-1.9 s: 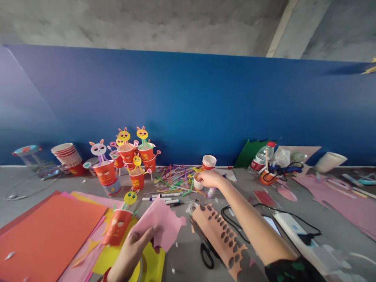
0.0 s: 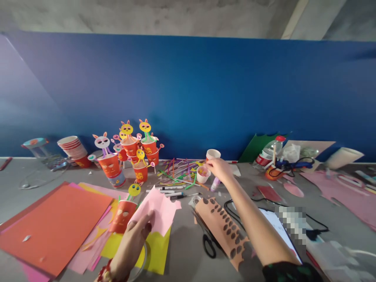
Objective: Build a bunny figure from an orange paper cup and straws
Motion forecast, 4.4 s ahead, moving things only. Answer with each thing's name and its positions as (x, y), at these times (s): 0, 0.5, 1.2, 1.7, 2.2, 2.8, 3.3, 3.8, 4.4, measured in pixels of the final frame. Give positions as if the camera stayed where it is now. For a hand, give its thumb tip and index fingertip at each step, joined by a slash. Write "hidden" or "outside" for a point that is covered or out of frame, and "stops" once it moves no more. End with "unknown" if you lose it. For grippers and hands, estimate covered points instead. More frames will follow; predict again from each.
pink paper sheet: (159, 210) (163, 211) (166, 220) (185, 229) (184, 222) (183, 224) (180, 227) (177, 223) (176, 224)
black-handled scissors: (206, 235) (203, 228) (210, 232) (189, 260) (186, 252) (207, 217) (204, 221) stops
left hand: (156, 214)/(153, 214) (157, 213)/(158, 216) (161, 222)/(160, 225) (179, 226)/(181, 236) (177, 221)/(176, 238) (176, 225)/(177, 245) (174, 224)/(172, 228) (185, 230)/(186, 254) (180, 225)/(178, 233)
right hand: (206, 163)/(208, 168) (207, 224)/(203, 225) (211, 231)/(213, 234) (186, 238)/(186, 235) (189, 253)/(182, 258) (199, 231)/(200, 222) (193, 235)/(200, 229) (193, 233)/(199, 229) (193, 238)/(198, 229)

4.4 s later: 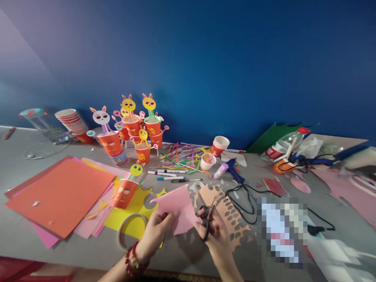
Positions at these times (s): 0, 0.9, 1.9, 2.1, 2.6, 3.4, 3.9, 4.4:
pink paper sheet: (177, 208) (180, 205) (177, 203) (177, 203) (178, 203) (174, 198) stops
black-handled scissors: (210, 213) (202, 213) (204, 209) (202, 209) (205, 209) (205, 216) (192, 226) (193, 225)
left hand: (181, 210)/(178, 216) (187, 215)/(188, 211) (184, 209)/(181, 210) (183, 209)/(180, 210) (186, 212)/(184, 217) (181, 205)/(178, 209) stops
right hand: (193, 223)/(199, 215) (188, 218)/(194, 214) (189, 215)/(196, 209) (188, 216)/(196, 210) (191, 211)/(199, 210) (199, 219)/(199, 224) (191, 234)/(184, 237) (192, 234)/(185, 238)

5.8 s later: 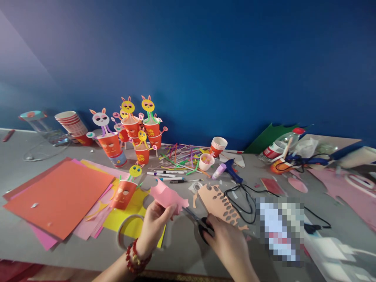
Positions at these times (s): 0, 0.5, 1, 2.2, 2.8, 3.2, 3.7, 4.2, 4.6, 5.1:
pink paper sheet: (169, 197) (176, 200) (179, 203) (172, 198) (179, 204) (183, 202) (176, 194) (180, 196) stops
black-handled scissors: (199, 222) (202, 231) (194, 225) (200, 226) (211, 208) (204, 205) (203, 219) (192, 233) stops
left hand: (177, 203)/(174, 208) (183, 207)/(182, 209) (186, 211)/(185, 211) (179, 205)/(177, 211) (187, 213)/(186, 217) (188, 215)/(189, 212) (179, 203)/(179, 204) (182, 207)/(182, 208) stops
right hand: (210, 231)/(207, 226) (196, 227)/(198, 227) (184, 220)/(185, 224) (207, 236)/(207, 234) (195, 218)/(202, 211) (192, 212)/(200, 209) (201, 229)/(202, 227) (190, 244)/(197, 245) (187, 244)/(198, 245) (187, 241)/(198, 246)

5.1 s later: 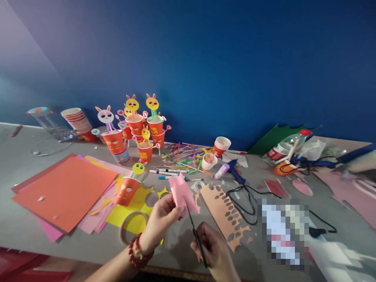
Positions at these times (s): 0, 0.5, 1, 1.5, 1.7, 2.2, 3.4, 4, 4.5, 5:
pink paper sheet: (183, 194) (183, 194) (183, 193) (183, 193) (176, 187) (194, 202) (191, 197) (197, 205) stops
black-handled scissors: (195, 231) (195, 232) (193, 233) (193, 235) (198, 243) (211, 211) (213, 236) (210, 236) stops
left hand: (186, 204)/(185, 207) (186, 205)/(186, 201) (193, 204)/(190, 210) (192, 205)/(191, 209) (185, 198)/(184, 202) (200, 218)/(201, 218) (191, 205)/(190, 211) (193, 212)/(189, 219) stops
right hand: (189, 239)/(200, 244) (187, 240)/(200, 246) (184, 236)/(197, 241) (189, 249)/(196, 245) (199, 262)/(210, 258) (196, 216)/(203, 207) (216, 250)/(221, 247) (206, 253)/(218, 245) (202, 249)/(218, 245) (200, 248)/(220, 244)

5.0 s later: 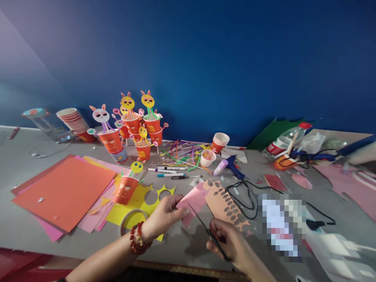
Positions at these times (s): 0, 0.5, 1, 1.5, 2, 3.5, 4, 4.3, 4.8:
pink paper sheet: (193, 200) (186, 195) (192, 215) (218, 210) (227, 189) (218, 194) stops
black-handled scissors: (207, 230) (212, 230) (207, 235) (187, 223) (187, 223) (187, 223) (187, 223) (187, 223) (198, 233)
small pink paper piece: hidden hidden hidden (195, 249) (185, 236) (182, 238) (182, 248) (183, 241) (180, 228)
left hand: (192, 207)/(187, 215) (186, 203)/(184, 208) (190, 218)/(190, 221) (201, 241)/(196, 242) (188, 224)/(183, 230) (173, 224)/(177, 238) (179, 246)/(180, 247) (182, 244)/(182, 247) (181, 226)/(179, 229)
right hand: (199, 244)/(219, 240) (212, 245)/(220, 239) (214, 245)/(213, 232) (228, 205)/(225, 214) (236, 193)/(239, 191) (194, 240)/(184, 241) (185, 245)/(191, 250) (187, 244)/(191, 245) (201, 232)/(204, 232)

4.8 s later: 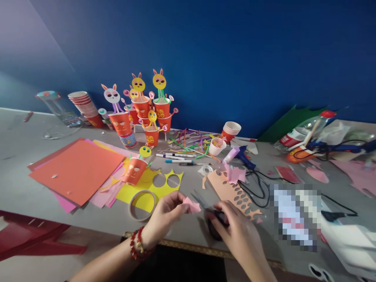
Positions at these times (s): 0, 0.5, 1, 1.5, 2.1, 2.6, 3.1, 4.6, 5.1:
black-handled scissors: (209, 213) (213, 218) (206, 225) (204, 223) (206, 221) (206, 220) (207, 222) (210, 227) (212, 229)
small pink paper piece: (192, 205) (193, 200) (194, 193) (196, 196) (199, 201) stops
left hand: (193, 202)/(189, 207) (193, 197)/(189, 203) (192, 189)/(189, 197) (194, 192)/(191, 200) (200, 196)/(195, 204) (202, 196)/(196, 203) (202, 197)/(195, 205) (201, 197)/(194, 203) (201, 197)/(193, 201)
right hand: (211, 213)/(213, 214) (222, 224)/(223, 225) (208, 244)/(205, 239) (209, 242)/(205, 239) (207, 237)/(206, 237) (207, 236)/(209, 239) (207, 236)/(212, 240) (212, 239)/(216, 246) (206, 240)/(218, 247)

